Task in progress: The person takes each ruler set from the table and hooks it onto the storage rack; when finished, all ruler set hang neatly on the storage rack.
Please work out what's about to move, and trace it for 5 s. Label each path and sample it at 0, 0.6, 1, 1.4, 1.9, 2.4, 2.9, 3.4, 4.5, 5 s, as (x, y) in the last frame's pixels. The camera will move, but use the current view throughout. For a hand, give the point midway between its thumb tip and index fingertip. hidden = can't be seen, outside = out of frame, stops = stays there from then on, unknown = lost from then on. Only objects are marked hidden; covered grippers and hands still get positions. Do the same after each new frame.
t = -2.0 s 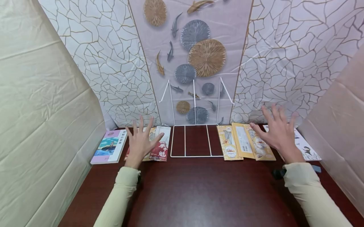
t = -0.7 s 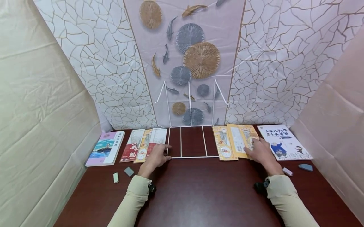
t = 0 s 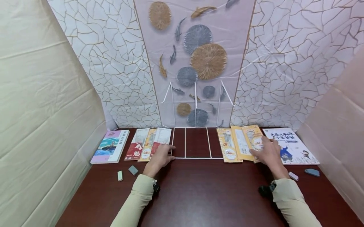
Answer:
yellow ruler set pack: (256, 143) (254, 138) (243, 129) (235, 132) (239, 137) (239, 138) (240, 137) (245, 139) (232, 128) (227, 116)
right hand: (259, 142) (263, 134) (253, 130) (246, 134) (250, 139) (251, 139) (252, 137) (257, 135) (243, 125) (238, 116)

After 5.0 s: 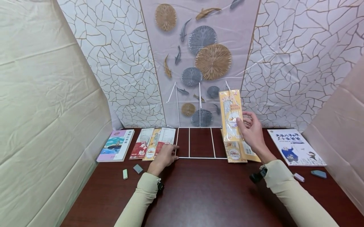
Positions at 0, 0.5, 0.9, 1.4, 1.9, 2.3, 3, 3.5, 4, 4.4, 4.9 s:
yellow ruler set pack: (231, 115) (230, 111) (230, 112) (228, 108) stops
yellow ruler set pack with white label: (249, 150) (249, 150) (249, 150) (249, 150) (249, 150) (257, 148) (260, 147) (257, 144) (261, 127) (253, 124) (240, 126)
right hand: (242, 116) (240, 111) (239, 117) (250, 135) (253, 147) (255, 154) (259, 151) (261, 140) (265, 126) (256, 127) (246, 129)

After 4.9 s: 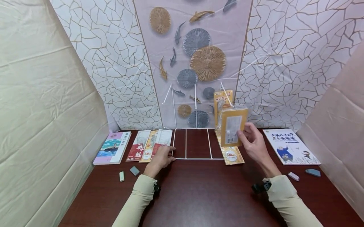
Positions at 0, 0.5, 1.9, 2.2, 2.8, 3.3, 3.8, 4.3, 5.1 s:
yellow ruler set pack with white label: (233, 126) (231, 127) (222, 113) stops
yellow ruler set pack: (231, 152) (231, 152) (231, 152) (231, 152) (231, 146) (243, 132) (254, 112) (244, 112) (206, 130)
right hand: (241, 129) (238, 129) (237, 125) (237, 137) (237, 143) (251, 131) (258, 115) (247, 115) (213, 134)

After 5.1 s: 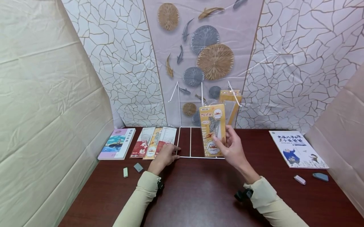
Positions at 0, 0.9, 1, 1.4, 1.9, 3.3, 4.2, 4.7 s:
yellow ruler set pack: (213, 130) (204, 134) (205, 133) (203, 123) (202, 117) (207, 105) stops
red and white ruler set pack: (167, 139) (167, 139) (167, 139) (167, 139) (167, 139) (167, 139) (167, 143) (174, 131)
left hand: (184, 152) (184, 151) (184, 151) (184, 151) (184, 151) (173, 140) (166, 141) (172, 135)
right hand: (219, 133) (211, 135) (211, 134) (210, 124) (207, 121) (230, 152) stops

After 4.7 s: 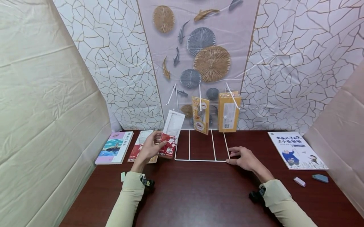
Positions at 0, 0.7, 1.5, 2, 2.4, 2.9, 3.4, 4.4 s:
red and white ruler set pack: (171, 134) (195, 139) (198, 137) (199, 134) (200, 127) (200, 124) stops
left hand: (170, 137) (189, 145) (194, 143) (195, 139) (197, 132) (198, 130) (190, 137) (150, 145)

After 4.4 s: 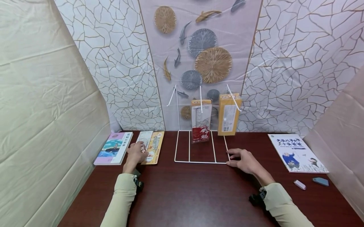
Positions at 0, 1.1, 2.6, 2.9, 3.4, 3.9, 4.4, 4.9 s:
red and white ruler set pack: (141, 145) (150, 139) (169, 132) (170, 131) (171, 126) (174, 120) stops
left hand: (149, 146) (150, 137) (168, 137) (168, 135) (171, 130) (174, 124) (168, 130) (160, 147)

